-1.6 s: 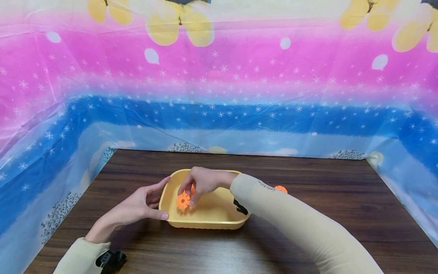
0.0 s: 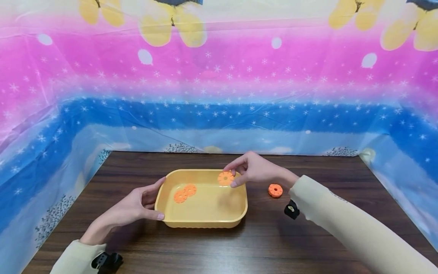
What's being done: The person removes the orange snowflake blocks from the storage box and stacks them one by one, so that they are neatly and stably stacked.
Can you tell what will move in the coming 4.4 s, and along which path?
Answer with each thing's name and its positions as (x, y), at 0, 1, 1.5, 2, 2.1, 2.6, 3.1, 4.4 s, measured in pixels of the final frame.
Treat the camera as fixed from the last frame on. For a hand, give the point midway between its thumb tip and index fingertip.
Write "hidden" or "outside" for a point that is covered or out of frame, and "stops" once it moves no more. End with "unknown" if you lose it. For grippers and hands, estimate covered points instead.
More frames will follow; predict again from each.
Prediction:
orange snowflake block: (226, 178) (267, 182) (276, 186) (277, 188) stops
right hand: (223, 177) (262, 181) (271, 184) stops

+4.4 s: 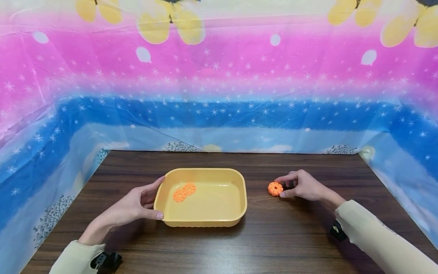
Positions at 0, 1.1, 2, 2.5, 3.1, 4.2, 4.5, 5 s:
right hand: (271, 186) (258, 176) (203, 171) (178, 180) (176, 190) (178, 195) (180, 197) (178, 199)

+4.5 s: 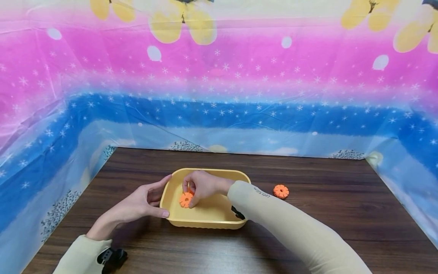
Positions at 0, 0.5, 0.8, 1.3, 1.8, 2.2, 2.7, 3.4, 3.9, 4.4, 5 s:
orange snowflake block: (187, 200) (186, 201) (187, 202) (185, 195) (186, 185) (190, 182) (208, 176) (241, 179) (263, 180) (283, 187) (283, 189)
right hand: (186, 197) (184, 198) (184, 198) (183, 192) (184, 182) (189, 179) (206, 176) (236, 177) (258, 177) (276, 183) (276, 187)

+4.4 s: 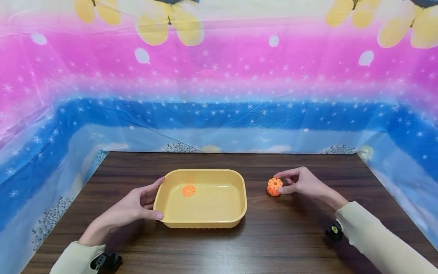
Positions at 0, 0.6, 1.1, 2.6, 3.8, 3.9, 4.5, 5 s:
right hand: (269, 181) (270, 185) (270, 186) (276, 185) (231, 177) (225, 176) (195, 175) (185, 183)

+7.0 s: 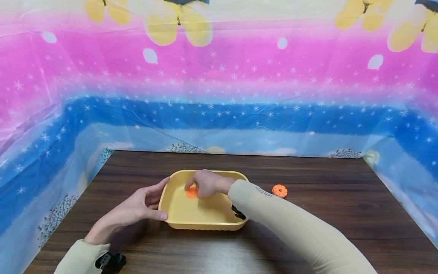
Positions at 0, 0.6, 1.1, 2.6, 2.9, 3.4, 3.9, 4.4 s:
orange snowflake block: (192, 193) (189, 200) (189, 200) (185, 203) (184, 200) (184, 189) (194, 178) (218, 169)
right hand: (191, 188) (186, 198) (187, 198) (183, 200) (183, 196) (183, 187) (192, 177) (216, 168)

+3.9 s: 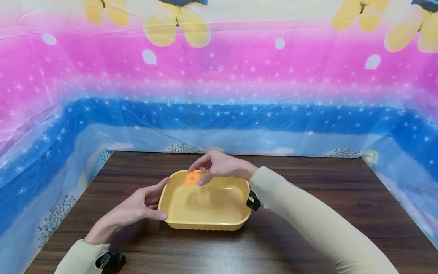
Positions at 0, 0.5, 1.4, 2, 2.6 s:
orange snowflake block: (193, 178) (217, 169) (263, 175) (278, 185) (279, 189)
right hand: (191, 177) (214, 168) (258, 173) (273, 183) (273, 187)

